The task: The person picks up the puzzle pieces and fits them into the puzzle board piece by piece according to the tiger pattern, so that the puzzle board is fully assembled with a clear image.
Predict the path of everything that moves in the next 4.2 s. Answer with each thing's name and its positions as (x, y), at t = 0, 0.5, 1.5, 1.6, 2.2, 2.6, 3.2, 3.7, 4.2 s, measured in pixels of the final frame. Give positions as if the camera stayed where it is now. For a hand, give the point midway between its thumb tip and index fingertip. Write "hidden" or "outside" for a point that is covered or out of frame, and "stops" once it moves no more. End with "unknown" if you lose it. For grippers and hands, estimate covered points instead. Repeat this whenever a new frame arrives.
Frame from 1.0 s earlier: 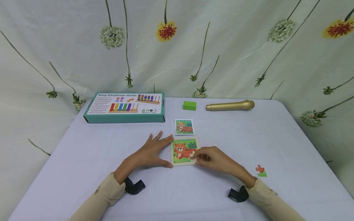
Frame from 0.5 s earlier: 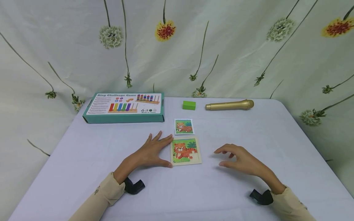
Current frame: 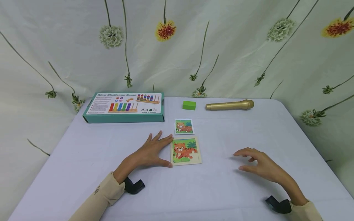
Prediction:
orange and green puzzle piece: (260, 170) (260, 170) (261, 172) (261, 172) (260, 171) (255, 170) (237, 159) (216, 157) (200, 155)
right hand: (229, 161) (243, 167) (255, 173) (255, 173) (253, 172) (250, 167) (231, 156) (210, 153) (194, 152)

